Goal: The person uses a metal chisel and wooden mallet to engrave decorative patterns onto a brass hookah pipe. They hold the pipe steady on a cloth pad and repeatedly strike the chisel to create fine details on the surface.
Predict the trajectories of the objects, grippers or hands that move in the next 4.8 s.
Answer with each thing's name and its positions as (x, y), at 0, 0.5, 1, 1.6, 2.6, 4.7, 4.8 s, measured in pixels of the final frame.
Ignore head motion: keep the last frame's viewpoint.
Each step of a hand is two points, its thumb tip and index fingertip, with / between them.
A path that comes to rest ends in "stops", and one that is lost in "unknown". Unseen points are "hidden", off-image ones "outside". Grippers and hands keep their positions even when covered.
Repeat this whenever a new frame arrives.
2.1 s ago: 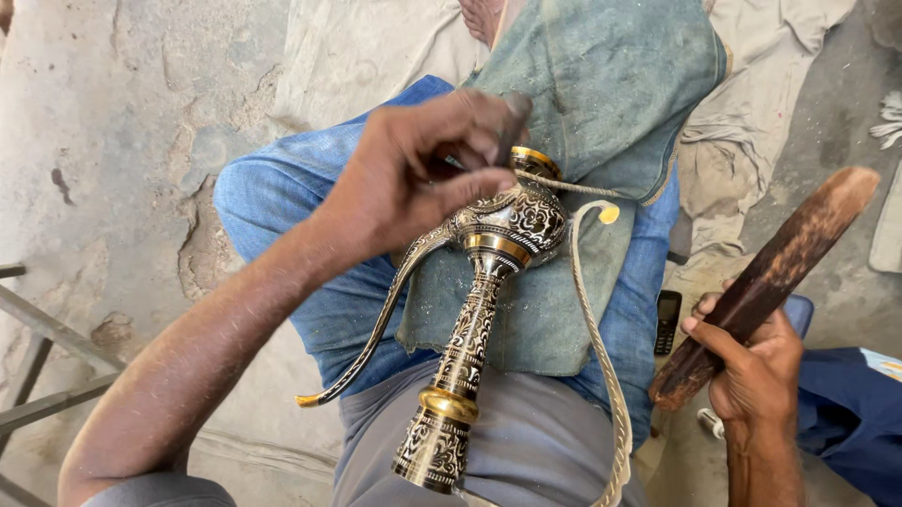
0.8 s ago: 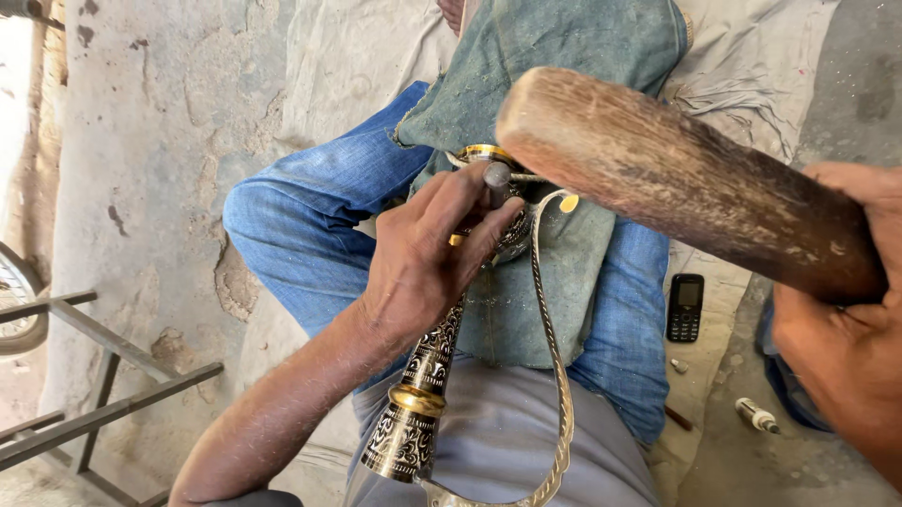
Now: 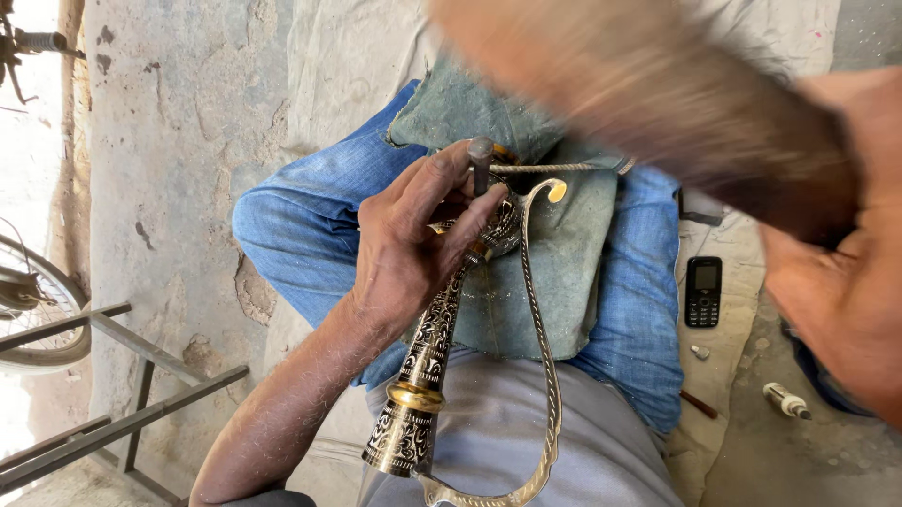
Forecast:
metal chisel: (481, 169) (484, 179) (491, 176) (501, 177) (510, 187) (488, 159) (513, 164)
wooden stick mallet: (662, 106) (642, 149) (730, 108) (687, 137) (671, 184) (826, 92) (826, 109)
left hand: (498, 198)/(479, 142) (499, 203)/(482, 155) (499, 210)/(490, 156) (501, 217)/(502, 160) (504, 220)/(525, 159) (505, 199)/(480, 164) (513, 208)/(512, 148)
right hand: (757, 190)/(754, 111) (780, 197)/(757, 117) (792, 230)/(755, 172) (752, 226)/(758, 161) (742, 233)/(768, 182) (839, 139)/(819, 126) (807, 180)/(838, 161)

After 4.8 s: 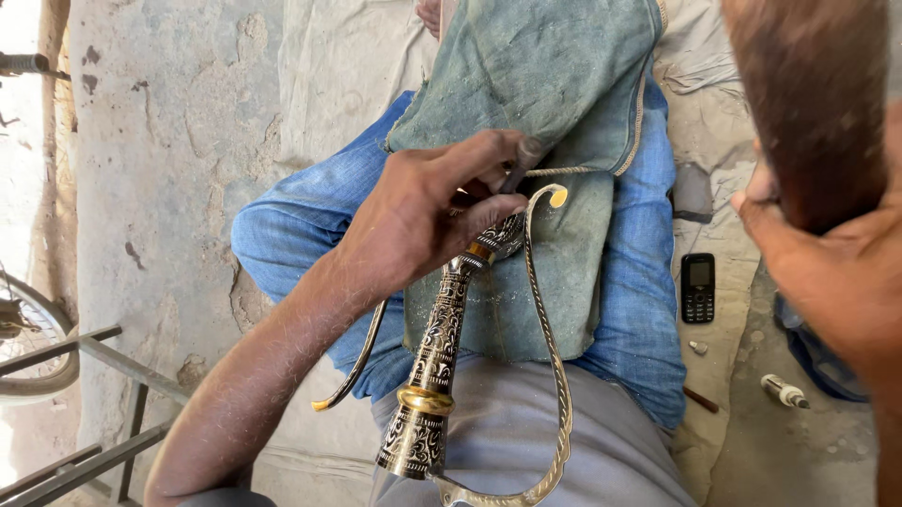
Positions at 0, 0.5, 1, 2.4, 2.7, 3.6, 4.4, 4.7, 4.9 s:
metal chisel: (517, 168) (551, 175) (552, 174) (505, 156) (509, 152) (515, 153) (519, 158) (522, 161) (508, 155)
wooden stick mallet: (810, 106) (841, 157) (824, 214) (690, 125) (766, 89) (758, 106) (703, 124) (770, 120) (780, 109)
left hand: (519, 210)/(516, 152) (538, 219)/(555, 157) (533, 215)/(555, 159) (521, 197)/(494, 165) (522, 194)/(509, 144) (520, 191)/(515, 138) (521, 196)/(521, 139) (523, 193)/(524, 143) (522, 189)/(509, 152)
right hand: (797, 173)/(825, 154) (757, 221)/(791, 198) (735, 201)/(776, 167) (822, 176)/(815, 119) (789, 180)/(779, 118) (765, 202)/(760, 157) (788, 198)/(777, 170) (804, 221)/(796, 183) (790, 212)/(786, 166)

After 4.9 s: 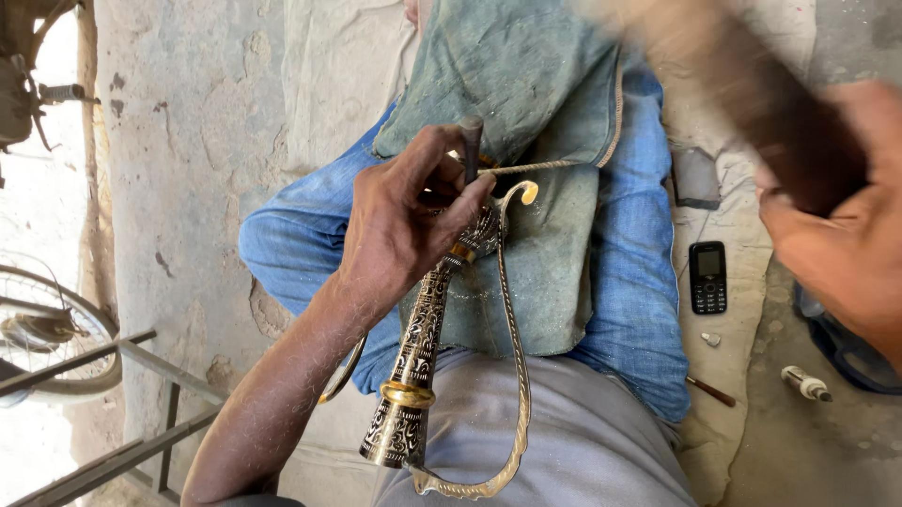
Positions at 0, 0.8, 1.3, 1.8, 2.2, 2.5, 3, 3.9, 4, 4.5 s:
metal chisel: (471, 152) (503, 161) (505, 143) (537, 154) (536, 157) (536, 151) (537, 149) (539, 154) (538, 153) (519, 158)
wooden stick mallet: (747, 87) (837, 177) (769, 196) (734, 158) (682, 163) (743, 137) (742, 141) (668, 175) (736, 141) (708, 166)
left hand: (487, 185)/(471, 150) (505, 197)/(505, 145) (504, 187)/(500, 134) (525, 196)/(528, 146) (523, 199)/(532, 144) (521, 197)/(530, 146) (524, 191)/(541, 135) (524, 192)/(547, 135) (520, 193)/(543, 137) (516, 195)/(518, 150)
right hand: (765, 193)/(756, 146) (766, 160)/(791, 144) (678, 250)/(709, 231) (707, 256)/(727, 221) (718, 241)/(727, 197) (724, 245)/(741, 205) (708, 235)/(727, 197) (704, 246)/(721, 205) (710, 241)/(726, 199) (683, 263)/(705, 236)

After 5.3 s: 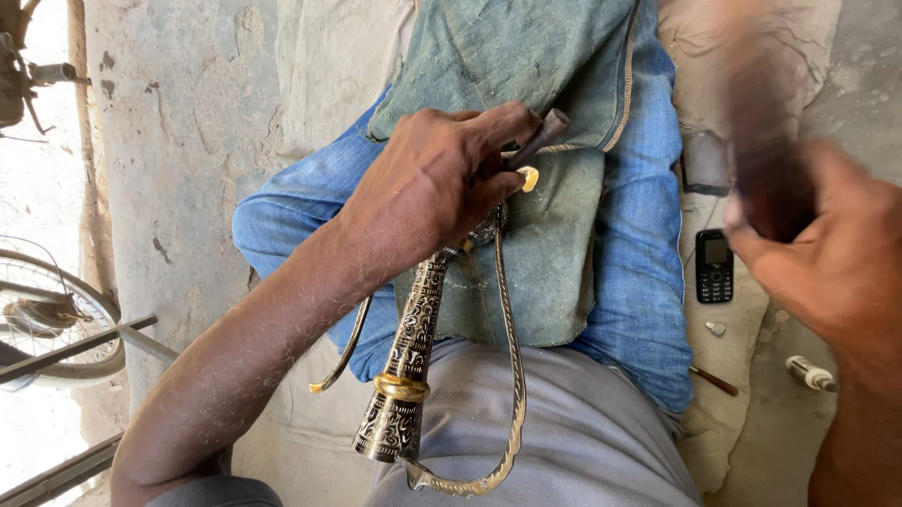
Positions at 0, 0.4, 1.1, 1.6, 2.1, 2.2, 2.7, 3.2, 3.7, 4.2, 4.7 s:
metal chisel: (536, 139) (527, 154) (539, 170) (552, 187) (536, 191) (535, 185) (536, 184) (316, 206) (496, 191) (536, 222) (543, 231)
wooden stick mallet: (761, 127) (725, 149) (741, 211) (780, 222) (749, 215) (800, 208) (704, 223) (663, 243) (660, 244) (743, 275) (756, 268)
left hand: (515, 183)/(519, 141) (515, 189)/(535, 132) (530, 208)/(549, 154) (534, 211)/(564, 165) (518, 221)/(547, 171) (520, 216)/(553, 164) (525, 210)/(539, 166) (333, 216)/(320, 203) (491, 240)/(503, 207) (513, 239)/(556, 211) (509, 239)/(566, 218)
right hand: (716, 211)/(730, 161) (720, 249)/(737, 217) (652, 290)/(677, 265) (666, 296)/(696, 289) (675, 298)/(704, 280) (683, 286)/(716, 273) (671, 303)/(706, 288) (616, 267)/(632, 241) (615, 268)/(631, 239) (627, 334)/(654, 321) (650, 311)/(670, 320)

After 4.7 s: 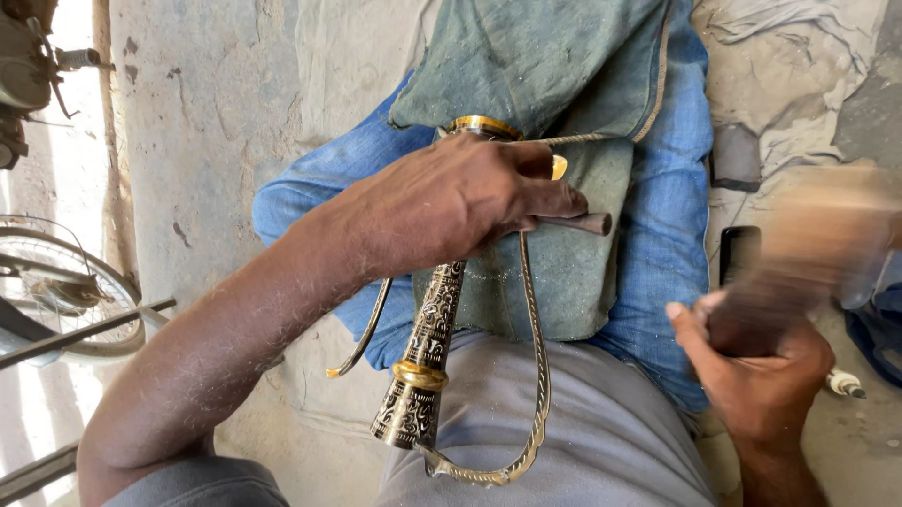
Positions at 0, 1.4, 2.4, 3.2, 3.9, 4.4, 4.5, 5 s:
metal chisel: (571, 221) (508, 154) (515, 151) (520, 154) (522, 163) (526, 160) (516, 155) (536, 172)
wooden stick mallet: (792, 265) (760, 161) (745, 114) (707, 149) (695, 168) (713, 155) (793, 139) outside
left hand: (535, 228)/(596, 208) (518, 191)/(489, 168) (519, 189)/(513, 122) (516, 186)/(523, 124) (519, 192)/(531, 132) (521, 191)/(526, 137) (516, 191)/(513, 132) (527, 207)/(533, 154)
right hand: (676, 306)/(697, 316) (803, 248)/(828, 211) (778, 182)/(798, 153) (796, 222)/(807, 189) (785, 221)/(801, 178) (791, 238)/(806, 192) (786, 245)/(805, 206) (794, 241)/(816, 186)

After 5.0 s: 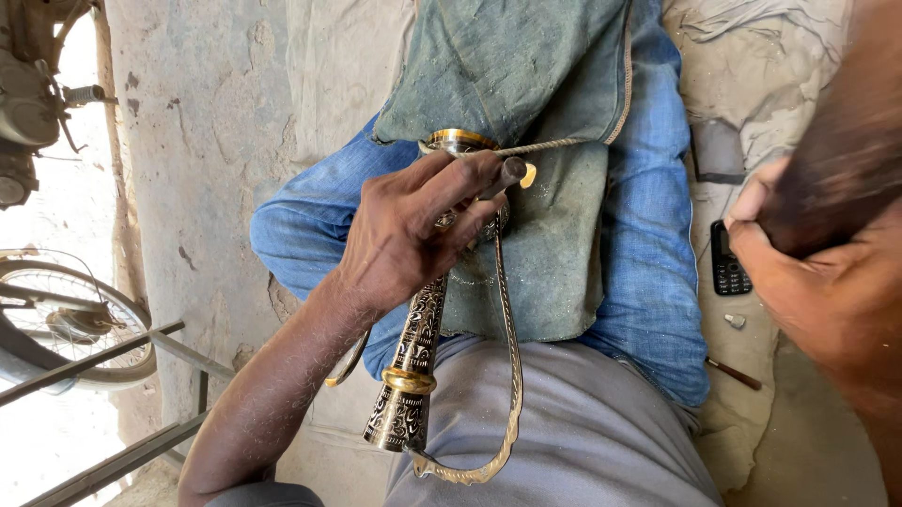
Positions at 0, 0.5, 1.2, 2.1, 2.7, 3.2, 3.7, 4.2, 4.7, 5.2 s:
engraved brass hookah pipe with handle and spout: (431, 284) (431, 284) (431, 284) (427, 259) (339, 241) (400, 233) (436, 250) (438, 251) (409, 255) (409, 255)
metal chisel: (503, 179) (514, 186) (367, 331) (249, 282) (92, 218) (83, 258) (340, 286) (379, 278) (336, 192) (422, 127)
wooden stick mallet: (846, 148) (743, 175) (628, 261) (620, 253) (620, 253) (620, 253) (620, 253) (620, 253) (626, 252) (758, 211)
left hand: (498, 212)/(499, 162) (503, 213)/(514, 166) (400, 347)/(376, 318) (457, 469)/(465, 453) (136, 262)/(169, 239) (96, 276)/(154, 267) (350, 290)/(359, 291) (386, 297)/(384, 289) (365, 215)/(374, 205) (440, 171)/(416, 143)
right hand: (759, 231)/(773, 177) (728, 245)/(734, 222) (630, 293)/(664, 241) (675, 249)/(684, 236) (479, 361)/(475, 348) (526, 309)/(506, 310) (528, 308)/(512, 294) (525, 313)/(505, 282) (621, 288)/(619, 223) (668, 270)/(707, 174)

